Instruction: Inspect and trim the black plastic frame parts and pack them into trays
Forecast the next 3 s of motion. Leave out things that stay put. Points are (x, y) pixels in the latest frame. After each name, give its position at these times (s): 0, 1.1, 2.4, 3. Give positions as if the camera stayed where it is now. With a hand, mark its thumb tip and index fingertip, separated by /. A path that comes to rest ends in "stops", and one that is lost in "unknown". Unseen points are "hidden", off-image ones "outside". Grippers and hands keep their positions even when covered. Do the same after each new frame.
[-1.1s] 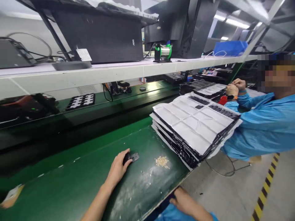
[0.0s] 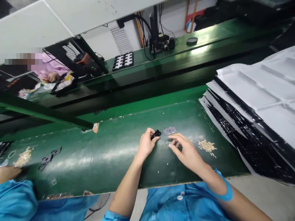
black plastic frame part: (156, 134) (179, 152) (169, 149) (173, 148)
left hand: (158, 138)/(155, 136) (180, 150)/(180, 154) (170, 152)/(168, 157) (173, 150)/(172, 156)
right hand: (172, 144)/(168, 139) (187, 148)/(182, 145) (173, 144)/(169, 148) (181, 149)/(174, 146)

